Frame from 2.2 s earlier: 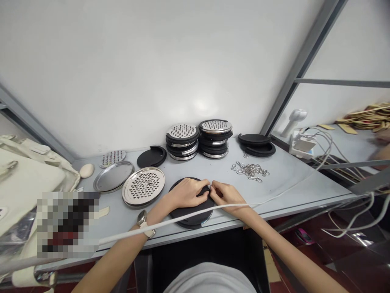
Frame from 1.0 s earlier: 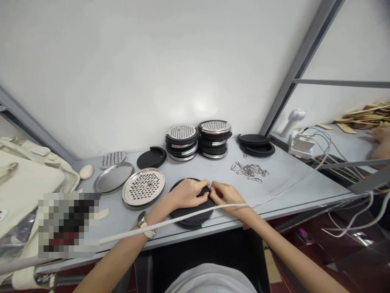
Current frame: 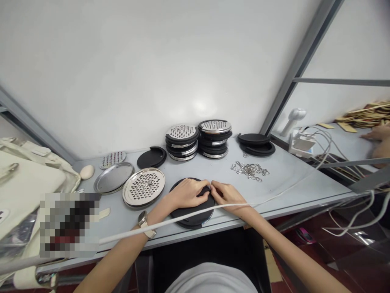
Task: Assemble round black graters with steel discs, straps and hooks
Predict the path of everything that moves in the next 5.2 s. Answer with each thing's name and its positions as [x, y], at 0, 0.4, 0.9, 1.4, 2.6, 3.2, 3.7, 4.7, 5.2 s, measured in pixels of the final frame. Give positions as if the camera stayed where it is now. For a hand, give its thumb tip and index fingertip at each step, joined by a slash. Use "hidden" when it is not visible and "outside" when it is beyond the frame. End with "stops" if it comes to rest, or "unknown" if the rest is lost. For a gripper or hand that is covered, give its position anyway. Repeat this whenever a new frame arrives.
left hand: [207, 194]/[207, 192] [207, 194]/[207, 192] [207, 194]/[206, 192] [207, 194]/[205, 193] [206, 191]/[206, 183] [208, 194]/[205, 190] [206, 191]/[206, 182] [207, 191]/[206, 188] [207, 192]/[206, 188]

